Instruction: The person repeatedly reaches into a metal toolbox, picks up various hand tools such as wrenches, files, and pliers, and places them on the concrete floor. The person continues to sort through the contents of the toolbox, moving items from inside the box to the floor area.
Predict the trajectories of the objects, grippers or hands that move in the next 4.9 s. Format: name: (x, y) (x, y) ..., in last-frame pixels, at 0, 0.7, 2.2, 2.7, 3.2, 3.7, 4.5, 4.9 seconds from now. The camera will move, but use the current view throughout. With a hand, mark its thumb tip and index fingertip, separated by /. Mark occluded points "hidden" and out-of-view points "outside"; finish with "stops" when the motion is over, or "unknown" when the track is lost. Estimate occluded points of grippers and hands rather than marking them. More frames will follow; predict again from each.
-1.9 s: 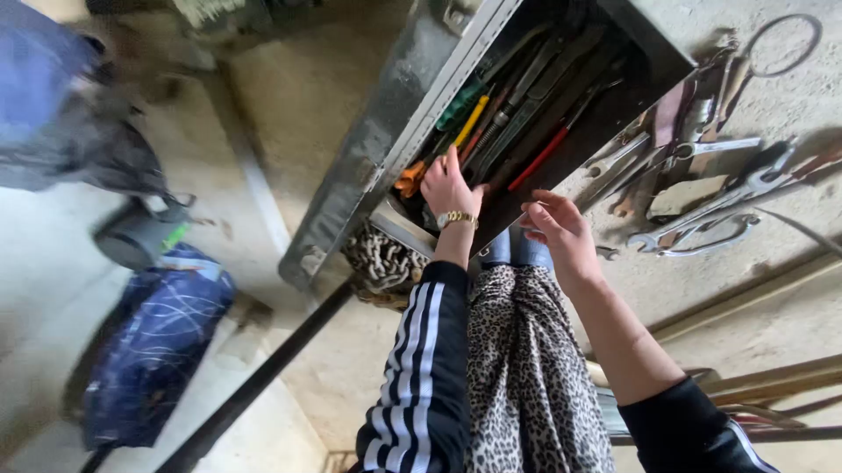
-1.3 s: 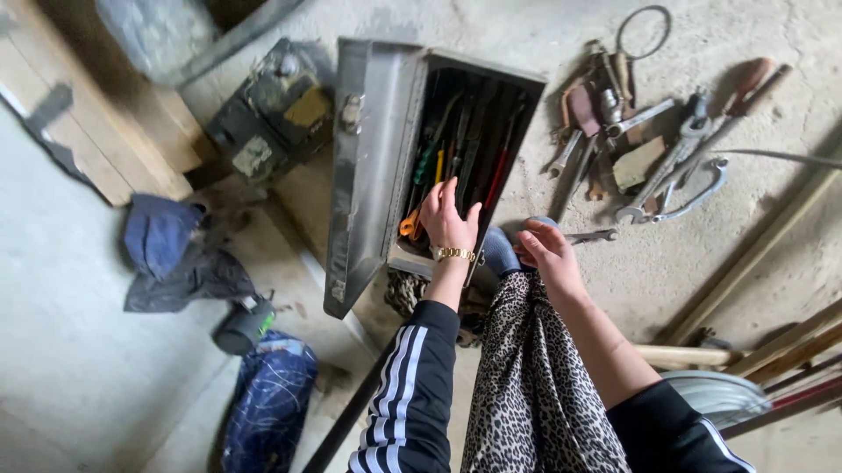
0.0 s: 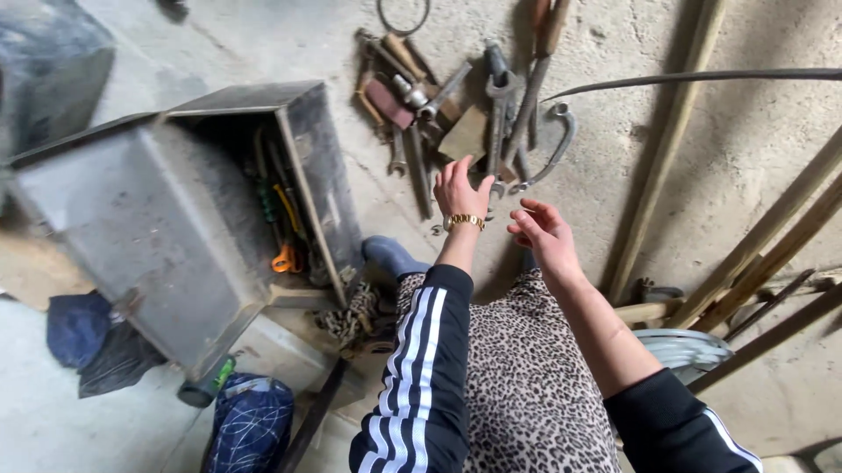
large open-ended steel wrench: (497, 131) (497, 131) (492, 137) (486, 180) (454, 247) (396, 276) (320, 265) (304, 270)
left hand: (491, 179)/(469, 156) (506, 156)/(482, 147) (492, 150)/(485, 153) (495, 189)/(485, 191) (464, 249)/(464, 242) (400, 297)/(383, 266) (333, 292)/(317, 274) (329, 285)/(315, 273)
right hand: (522, 214)/(522, 202) (542, 201)/(540, 192) (545, 208)/(544, 198) (530, 217)/(533, 204) (459, 243)/(467, 225) (408, 243)/(418, 239) (337, 234)/(350, 234) (308, 246)/(324, 243)

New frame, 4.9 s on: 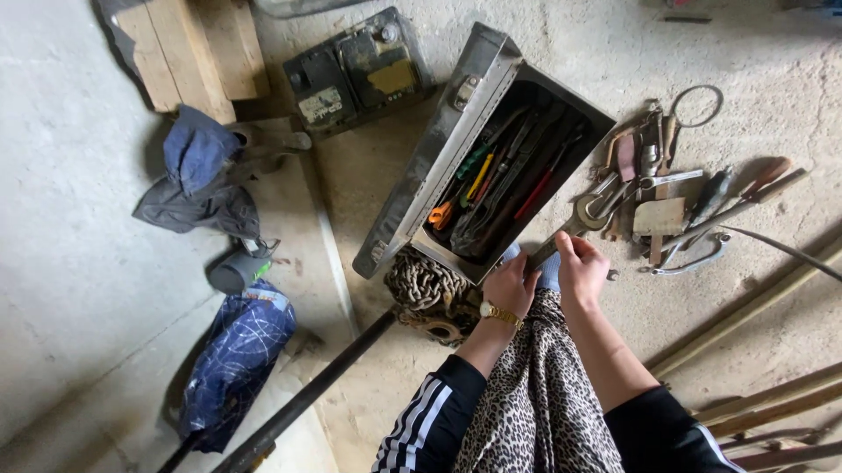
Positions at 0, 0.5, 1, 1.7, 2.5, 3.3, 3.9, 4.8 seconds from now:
large open-ended steel wrench: (546, 250) (503, 211) (506, 184) (517, 176) (531, 178) (544, 158) (537, 158) (526, 157)
left hand: (539, 272)/(525, 252) (502, 232)/(488, 220) (501, 207)/(492, 204) (501, 199)/(499, 193) (510, 199)/(510, 198) (528, 173)/(527, 173) (524, 178)/(522, 170) (493, 214)/(489, 203)
right hand: (561, 235)/(562, 238) (532, 232)/(550, 221) (550, 233)/(558, 225) (554, 232)/(563, 225) (551, 232)/(559, 224) (552, 223)/(559, 215) (546, 218)/(554, 209) (558, 244)/(567, 237)

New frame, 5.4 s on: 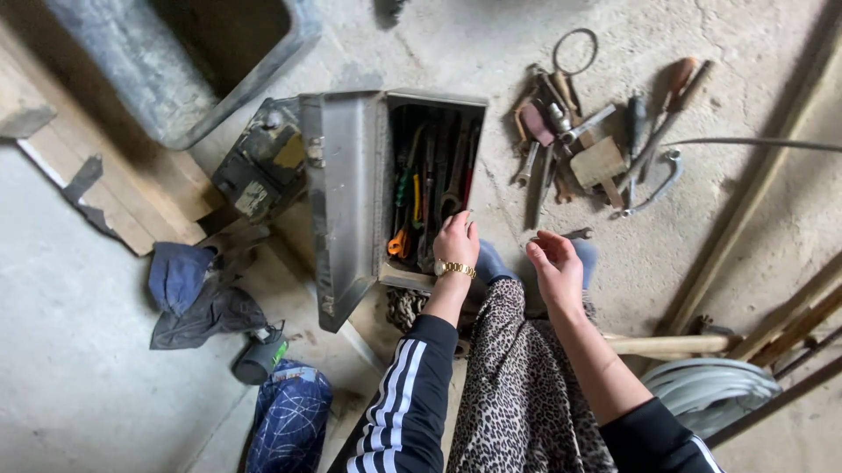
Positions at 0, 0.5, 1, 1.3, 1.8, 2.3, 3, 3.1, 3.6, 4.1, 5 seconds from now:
long metal file with wooden handle: (664, 127) (664, 127) (664, 127) (664, 127) (664, 127) (675, 123) (663, 177) (658, 196) (675, 251) (616, 291) (536, 303)
left hand: (473, 222)/(468, 212) (542, 220)/(535, 210) (615, 209)/(607, 199) (635, 190)/(630, 177) (660, 148)/(650, 133) (655, 139)/(645, 129) (641, 188)/(637, 181) (634, 200)/(638, 191) (631, 243)/(649, 234) (590, 269)/(598, 258) (528, 286)/(527, 272)
right hand: (531, 246)/(539, 233) (602, 239)/(610, 227) (668, 236)/(674, 227) (686, 227)/(692, 219) (695, 217)/(700, 210) (692, 219)/(696, 213) (682, 234)/(685, 226) (679, 237)/(682, 229) (692, 278)/(663, 280) (640, 302)/(613, 306) (563, 309)/(551, 309)

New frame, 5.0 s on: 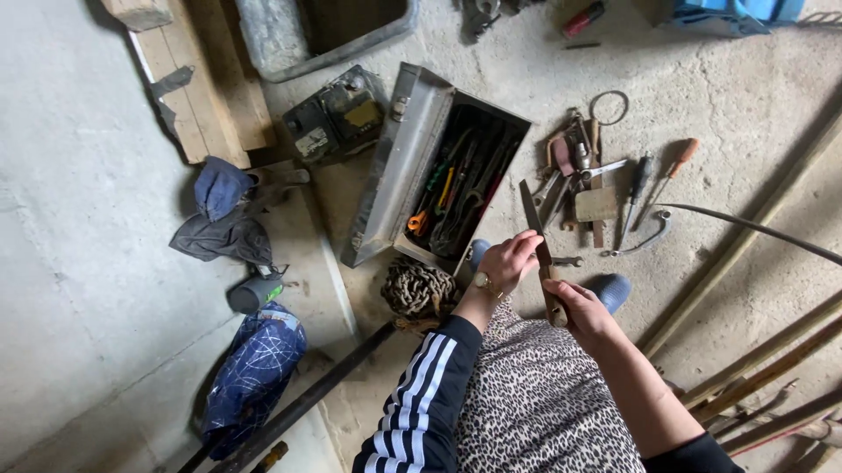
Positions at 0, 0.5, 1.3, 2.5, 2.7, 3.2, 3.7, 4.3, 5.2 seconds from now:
long metal file with wooden handle: (542, 252) (514, 218) (520, 225) (558, 210) (518, 210) (446, 198) (442, 176) (434, 170) (432, 173)
left hand: (533, 252)/(537, 236) (522, 244)/(513, 261) (518, 277)/(521, 274) (532, 290)/(515, 275) (500, 281)/(488, 271) (442, 251)/(430, 247) (439, 224)/(426, 217) (431, 210)/(419, 204) (431, 209)/(418, 197)
right hand: (556, 283)/(544, 285) (510, 266)/(527, 266) (536, 245)/(535, 242) (550, 236)/(550, 242) (518, 233)/(527, 231) (495, 226)/(501, 225) (491, 227)/(497, 227) (492, 234)/(496, 234) (486, 231)/(491, 231)

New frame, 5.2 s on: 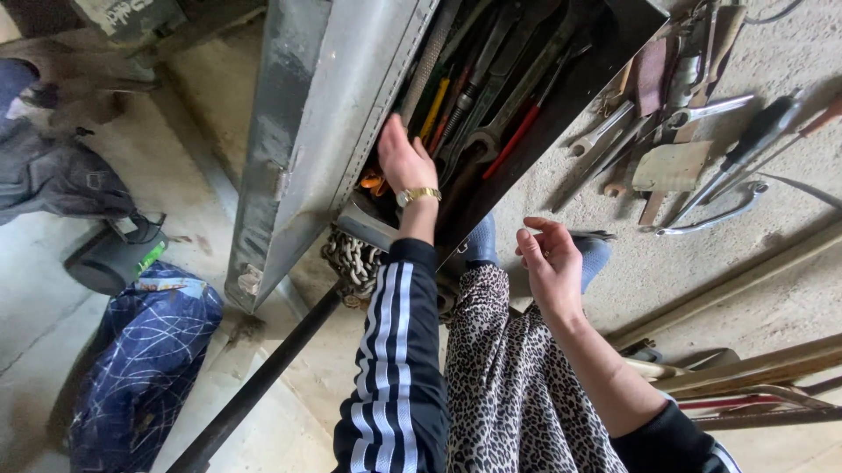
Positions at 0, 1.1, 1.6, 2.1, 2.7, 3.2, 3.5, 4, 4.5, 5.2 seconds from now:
long metal file with wooden handle: (421, 76) (406, 62) stops
large black-handled flathead screwdriver: (728, 162) (728, 162) (728, 162) (728, 162) (728, 162) (728, 162) (728, 162) (733, 130) (711, 155) (794, 349)
left hand: (415, 138)/(394, 115) (421, 154)/(407, 125) (471, 162)/(465, 137) (578, 171)/(584, 147) (701, 175)/(719, 158) (691, 167)/(700, 158) (686, 160)/(702, 147) (678, 151)/(691, 139) (670, 163)/(673, 157) (727, 315)/(742, 308)
right hand: (520, 233)/(524, 223) (525, 242)/(527, 230) (559, 257)/(562, 244) (634, 286)/(636, 273) (697, 281)/(695, 270) (700, 268)/(699, 259) (691, 267)/(688, 260) (692, 268)/(686, 260) (681, 272)/(679, 264) (664, 314)/(675, 294)

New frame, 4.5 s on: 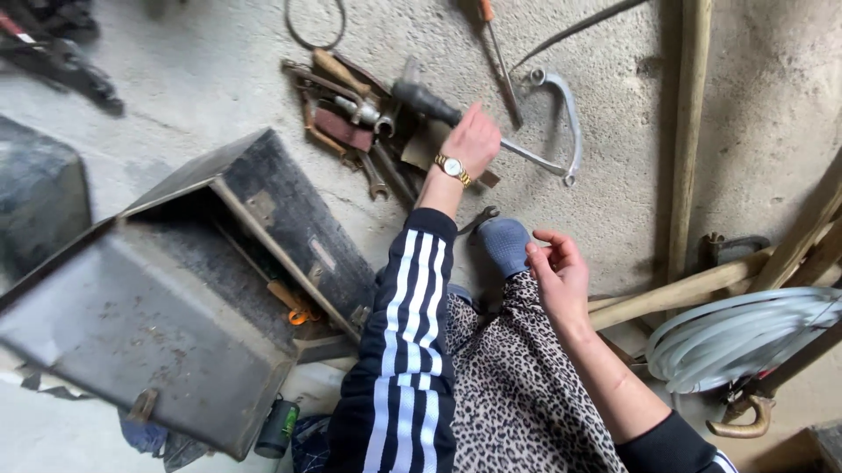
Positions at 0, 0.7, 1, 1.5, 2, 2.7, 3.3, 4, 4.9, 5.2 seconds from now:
large black-handled flathead screwdriver: (474, 127) (452, 346) (375, 391) (331, 432) (317, 430) (277, 419) (277, 372) (314, 279) (322, 263) (324, 260)
left hand: (488, 139)/(488, 130) (472, 321)/(472, 310) (393, 391)/(388, 373) (355, 429)/(361, 402) outside/(354, 443) (351, 452)/(324, 425) (336, 400)/(320, 385) (350, 298)/(333, 301) (356, 280)/(335, 280) (357, 279)/(337, 279)
right hand: (530, 248)/(534, 236) (491, 325)/(502, 292) (427, 393)/(433, 351) (406, 445)/(410, 411) (375, 405)/(396, 382) (327, 420)/(340, 388) (293, 414)/(302, 361) (321, 346)/(334, 305) (332, 343)/(343, 312) (332, 343)/(346, 312)

